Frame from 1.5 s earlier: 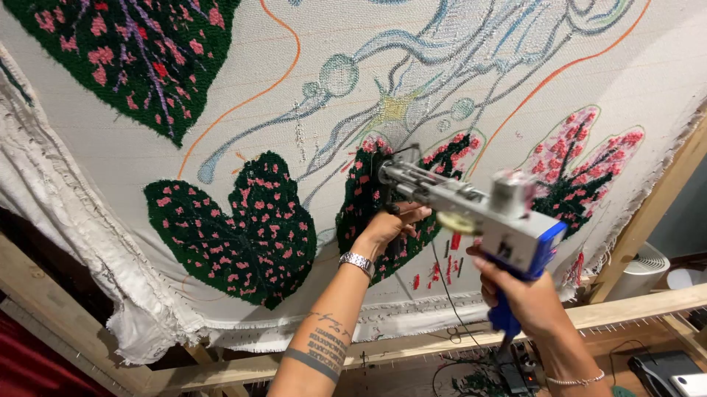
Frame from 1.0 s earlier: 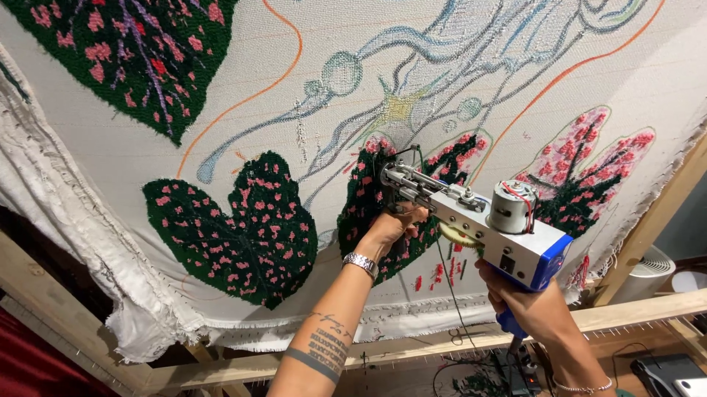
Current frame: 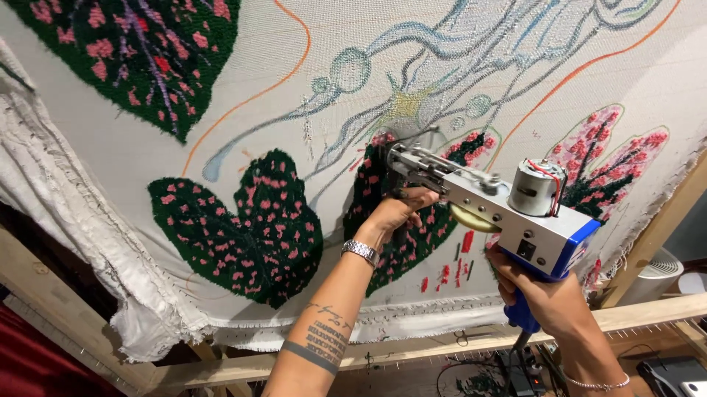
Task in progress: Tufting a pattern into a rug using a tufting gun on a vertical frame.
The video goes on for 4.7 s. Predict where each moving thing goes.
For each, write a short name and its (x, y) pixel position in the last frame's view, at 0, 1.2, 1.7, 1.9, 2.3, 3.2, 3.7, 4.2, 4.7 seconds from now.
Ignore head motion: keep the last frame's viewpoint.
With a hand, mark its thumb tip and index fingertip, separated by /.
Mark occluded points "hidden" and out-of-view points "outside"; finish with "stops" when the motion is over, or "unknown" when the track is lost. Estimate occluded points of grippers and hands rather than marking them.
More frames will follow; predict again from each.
silver and blue tufting gun: (499, 215) (576, 215) (589, 212) (576, 211) (540, 207) (495, 203) (497, 198) (520, 195) (566, 207)
dark green yarn strand: (460, 276) (464, 276) (472, 276) (469, 277) (448, 281) (442, 269) (451, 266) (450, 266) (477, 273)
left hand: (434, 194)/(438, 197) (468, 222)/(477, 227) (469, 215)/(479, 218) (463, 215)/(476, 218) (442, 225)/(455, 225) (430, 194)/(437, 195) (428, 189)/(434, 188) (442, 193)/(448, 186) (467, 211)/(467, 203)
right hand: (503, 268)/(493, 258) (593, 282)/(569, 260) (609, 284)/(576, 258) (591, 281)/(566, 259) (558, 271)/(537, 257) (499, 254)/(491, 243) (502, 251)/(495, 242) (533, 255)/(521, 235) (594, 277)/(568, 255)

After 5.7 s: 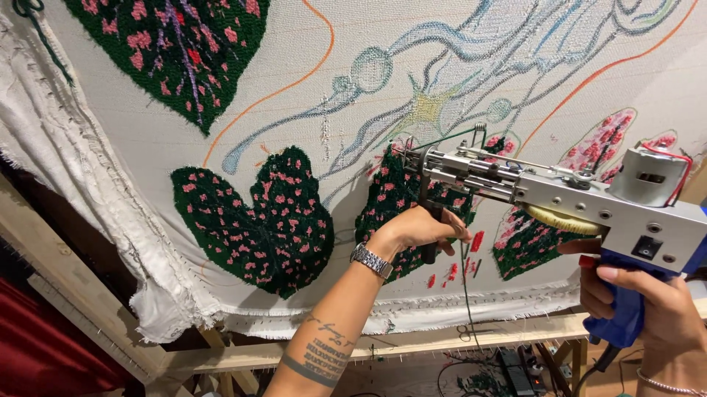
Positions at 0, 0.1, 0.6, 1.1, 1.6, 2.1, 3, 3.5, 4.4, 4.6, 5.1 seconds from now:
silver and blue tufting gun: (577, 204) (577, 204) (573, 207) (576, 207) (573, 202) (554, 197) (516, 189) (527, 179) (604, 202) (606, 205) (634, 209)
dark green yarn strand: (464, 278) (476, 278) (494, 269) (479, 275) (478, 274) (463, 274) (463, 264) (481, 253) (521, 259) (521, 260) (549, 261)
left hand: (463, 231)/(468, 234) (467, 228)/(477, 226) (467, 217)/(478, 195) (465, 227)/(480, 221) (468, 224)/(483, 222) (466, 226)/(464, 231) (448, 193)/(452, 193) (455, 183)/(456, 176) (486, 210)/(500, 198) (486, 215)/(496, 204) (488, 215)/(525, 187)
right hand: (607, 272)/(573, 257) (604, 269)/(578, 264) (606, 275)/(581, 261) (610, 277)/(585, 257) (605, 270)/(581, 258) (585, 265)/(561, 250) (533, 253)/(519, 242) (544, 241)/(527, 229) (638, 283)/(595, 244) (642, 286)/(592, 244) (668, 288)/(610, 252)

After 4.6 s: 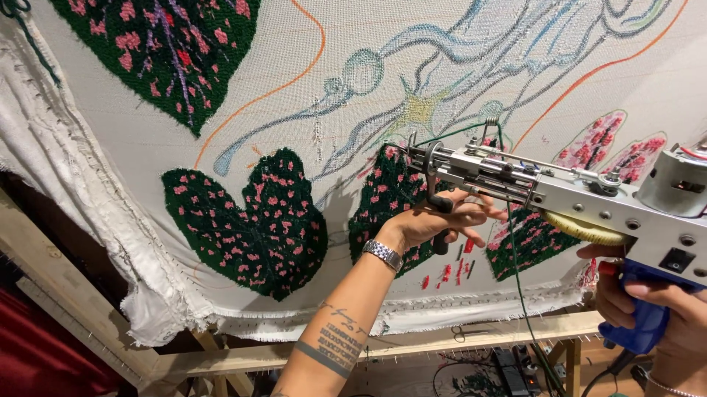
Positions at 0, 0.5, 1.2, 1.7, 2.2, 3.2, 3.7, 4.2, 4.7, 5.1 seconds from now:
silver and blue tufting gun: (599, 210) (626, 214) (636, 226) (621, 233) (620, 237) (616, 245) (618, 245) (617, 250) stops
dark green yarn strand: (516, 265) (546, 266) (550, 292) stops
left hand: (480, 219)/(491, 208) (483, 220)/(519, 192) (469, 223)/(462, 209) (388, 161)/(377, 160) (385, 179)/(372, 179) (400, 190)/(387, 147) (398, 191)/(378, 176) (390, 177)/(385, 175) (399, 181)/(386, 175) (378, 180)/(375, 180)
right hand: (635, 290)/(586, 248) (660, 292)/(603, 256) (680, 309)/(625, 281) (661, 320)/(612, 296) (661, 327)/(609, 296) (659, 329)/(606, 300) (661, 331)/(607, 298) (668, 336)/(620, 316) (664, 334)/(619, 312) (667, 337)/(622, 323)

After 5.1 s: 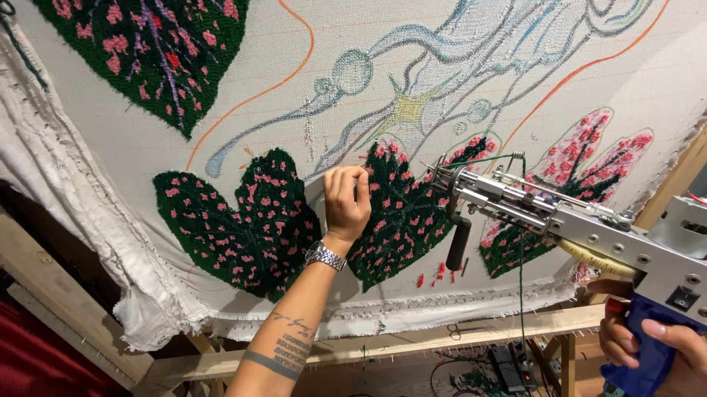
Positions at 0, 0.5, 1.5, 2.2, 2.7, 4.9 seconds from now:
silver and blue tufting gun: (602, 243) (602, 243) (603, 249) (591, 252) (530, 294) (327, 298)
dark green yarn strand: (521, 273) (521, 273) (521, 273) (521, 273) (454, 335) (405, 93)
left hand: (368, 174)/(365, 174) (376, 175)/(372, 174) (388, 203)/(377, 201) (431, 257)/(415, 238) (447, 312)/(446, 290) (263, 330)/(276, 327)
right hand: (650, 323)/(608, 310) (651, 327)/(605, 311) (655, 331)/(610, 317) (644, 331)/(604, 316) (588, 349)/(561, 326) (430, 23)/(415, 21)

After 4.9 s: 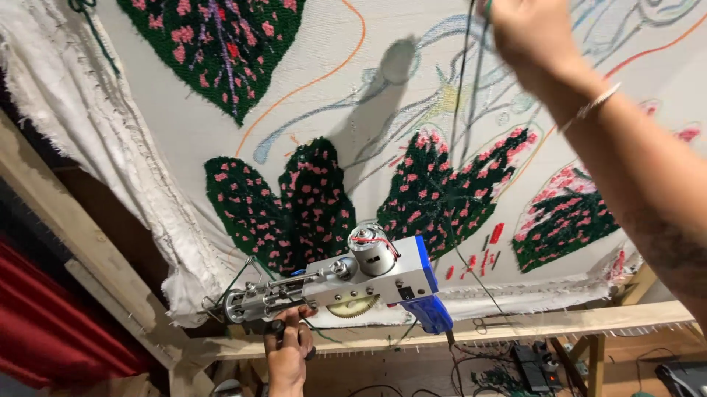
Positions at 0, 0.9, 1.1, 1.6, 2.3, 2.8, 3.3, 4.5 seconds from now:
silver and blue tufting gun: (353, 287) (469, 215) (488, 213) (531, 216) (566, 220) (582, 225) (597, 228) (589, 208)
dark green yarn strand: (462, 83) (383, 308) (391, 324) (414, 326) (437, 320) (444, 324) (453, 322) (458, 292)
left hand: (292, 313)/(304, 311) (376, 249)/(385, 244) (403, 252)/(409, 253) (432, 248)/(437, 247) (462, 245)/(467, 242) (468, 246)/(476, 243) (474, 245)/(483, 248) (482, 206)/(480, 214)
right hand: (481, 18)/(466, 17) (507, 253)/(482, 251) (524, 250)/(506, 249) (574, 260)/(542, 259) (600, 268)/(570, 272) (612, 276)/(576, 275) (628, 282)/(580, 274) (613, 265)/(584, 257)

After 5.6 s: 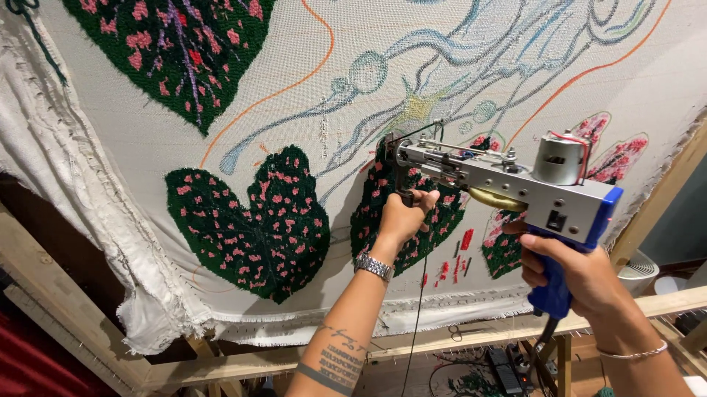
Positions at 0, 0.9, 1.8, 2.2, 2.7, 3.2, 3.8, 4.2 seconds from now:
silver and blue tufting gun: (513, 187) (509, 178) (565, 186) (581, 184) (556, 192) (548, 192) (520, 188) (507, 183)
dark green yarn strand: (422, 287) (405, 290) (434, 285) (438, 286) (439, 296) (432, 294) (429, 288) (422, 287)
left hand: (436, 192)/(432, 204) (439, 184)/(432, 179) (454, 202)/(460, 194) (466, 198)/(459, 209) (461, 208)/(458, 211) (452, 208)/(456, 212) (448, 199)/(446, 205) (439, 192)/(433, 198)
right hand: (527, 240)/(521, 239) (520, 230)/(519, 231) (593, 246)/(562, 233) (613, 252)/(573, 230) (589, 252)/(558, 243) (578, 251)/(547, 242) (542, 248)/(523, 237) (523, 242)/(512, 234)

